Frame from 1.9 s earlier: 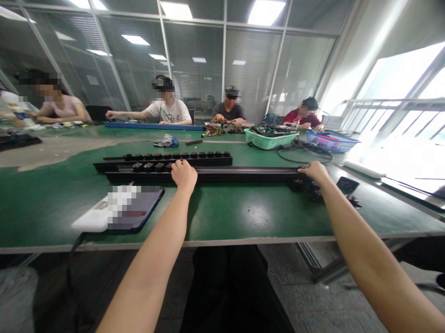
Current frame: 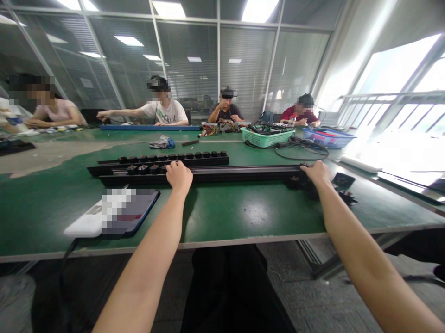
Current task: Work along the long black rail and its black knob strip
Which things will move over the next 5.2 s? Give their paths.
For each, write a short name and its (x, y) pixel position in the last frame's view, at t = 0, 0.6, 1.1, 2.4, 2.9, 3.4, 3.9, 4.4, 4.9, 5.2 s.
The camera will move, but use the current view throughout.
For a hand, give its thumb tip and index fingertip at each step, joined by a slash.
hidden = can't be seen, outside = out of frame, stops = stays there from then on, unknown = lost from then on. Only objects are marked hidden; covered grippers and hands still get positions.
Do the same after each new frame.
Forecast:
small black socket module: (306, 166) (309, 166) (309, 167) hidden (318, 168) (319, 168) hidden hidden hidden hidden
left hand: (185, 168)/(183, 165) (186, 168)/(184, 165) (185, 168)/(183, 165) (185, 168)/(183, 165) (184, 168)/(182, 165) (183, 169)/(182, 166) (178, 166)/(179, 164) (171, 164)/(173, 162) (164, 167)/(167, 166) (164, 168)/(166, 166)

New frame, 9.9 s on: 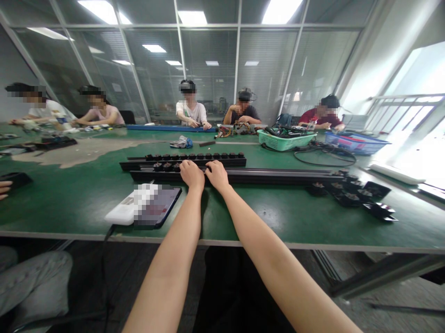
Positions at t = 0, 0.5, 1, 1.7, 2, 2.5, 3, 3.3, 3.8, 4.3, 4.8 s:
small black socket module: (209, 169) (210, 169) (211, 169) (215, 169) (217, 169) (219, 169) (223, 168) (225, 167) (226, 169) (228, 169) (232, 169)
right hand: (209, 169)/(204, 167) (209, 169)/(205, 167) (211, 169)/(207, 168) (215, 168)/(212, 167) (217, 168)/(215, 167) (220, 167)/(218, 165) (220, 169)/(219, 169) (223, 169)/(221, 169) (223, 170)/(219, 169) (224, 169)/(219, 168) (228, 169)/(222, 167)

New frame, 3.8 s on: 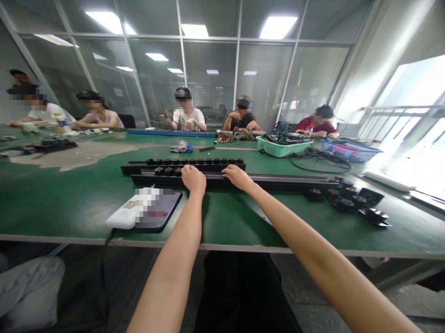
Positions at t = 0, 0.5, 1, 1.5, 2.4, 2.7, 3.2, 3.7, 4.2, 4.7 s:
small black socket module: (227, 174) (229, 174) (233, 175) (235, 175) (240, 175) (241, 175) (245, 173) (246, 173) stops
right hand: (224, 175)/(220, 174) (226, 175)/(221, 173) (229, 175)/(224, 173) (232, 174)/(226, 173) (237, 174)/(232, 174) (238, 175)/(234, 175) (243, 176)/(239, 176) (242, 175)/(241, 175) (246, 175)/(243, 176) (246, 174)/(245, 174)

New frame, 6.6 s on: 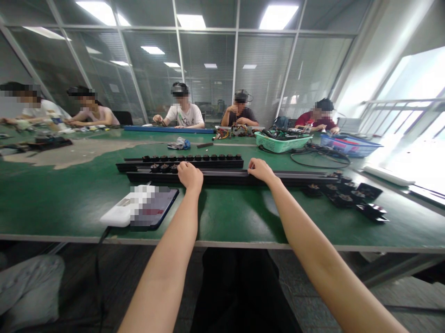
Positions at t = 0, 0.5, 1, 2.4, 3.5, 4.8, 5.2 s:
small black socket module: (252, 169) (255, 169) (257, 170) (264, 170) (270, 171) (276, 171) (280, 172)
right hand: (250, 171)/(249, 169) (253, 170)/(252, 167) (256, 169)/(255, 168) (262, 169)/(265, 165) (268, 169)/(272, 165) (271, 172)/(270, 172) (277, 173)/(271, 168)

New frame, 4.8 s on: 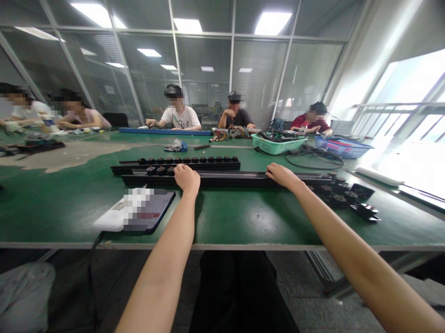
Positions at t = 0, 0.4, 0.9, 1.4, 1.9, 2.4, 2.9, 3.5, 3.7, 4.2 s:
small black socket module: (272, 173) (276, 174) (276, 175) (278, 175) (278, 174) (280, 175) (284, 175) (287, 175) (288, 175) (292, 175)
right hand: (267, 173)/(267, 174) (273, 174)/(267, 169) (272, 176)/(266, 174) (274, 174)/(269, 174) (276, 174)/(269, 175) (278, 173)/(271, 174) (283, 174)/(276, 175) (286, 174)/(279, 175) (287, 174)/(281, 173) (290, 174)/(282, 172)

